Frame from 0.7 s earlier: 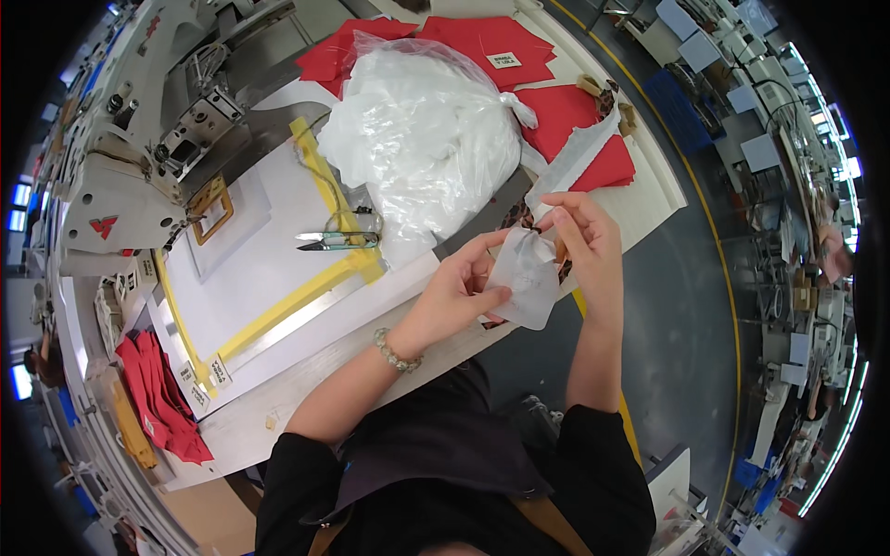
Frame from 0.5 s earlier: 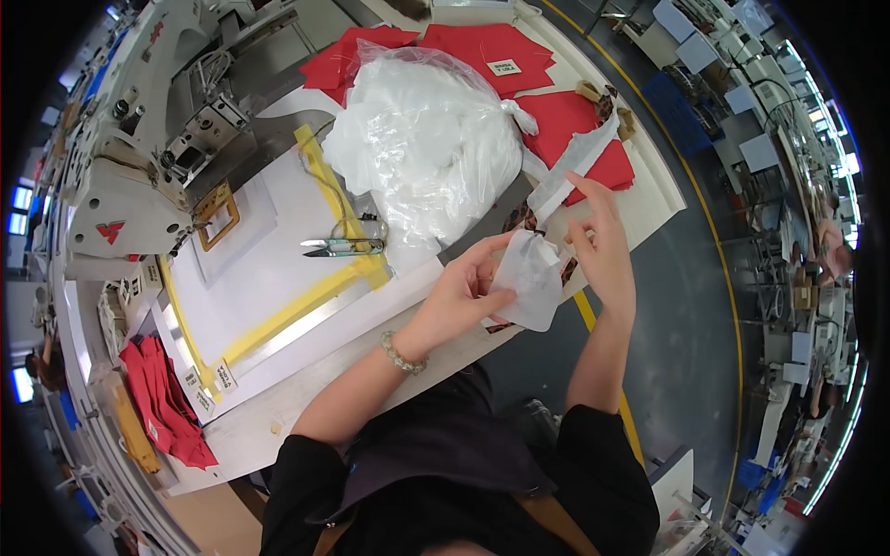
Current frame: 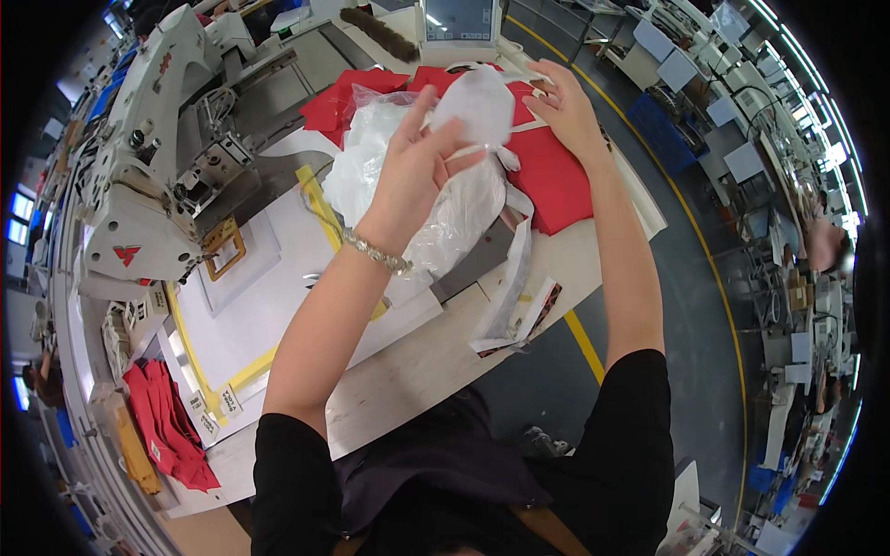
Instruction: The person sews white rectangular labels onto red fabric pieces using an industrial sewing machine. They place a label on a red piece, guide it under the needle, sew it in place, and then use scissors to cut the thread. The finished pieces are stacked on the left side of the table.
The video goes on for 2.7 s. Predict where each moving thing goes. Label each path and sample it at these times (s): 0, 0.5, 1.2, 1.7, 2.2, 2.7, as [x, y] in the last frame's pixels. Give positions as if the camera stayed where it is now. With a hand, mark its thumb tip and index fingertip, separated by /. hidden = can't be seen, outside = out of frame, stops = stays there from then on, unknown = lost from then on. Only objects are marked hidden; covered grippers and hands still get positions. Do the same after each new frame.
long white fabric strip: [484, 106] [533, 104] stops
stack of red fabric pieces: [552, 178] [559, 179] [560, 179] [553, 173] [556, 156] [572, 76]
left hand: [453, 126]/[444, 104] [403, 203]/[398, 166] [394, 235]/[399, 187] [369, 250]/[373, 195] [340, 258]/[349, 210] [374, 234]/[429, 236]
right hand: [531, 102]/[534, 73] [585, 181]/[600, 176] [575, 195]/[586, 183] [572, 191]/[584, 181] [582, 142]/[582, 139] [605, 53]/[597, 60]

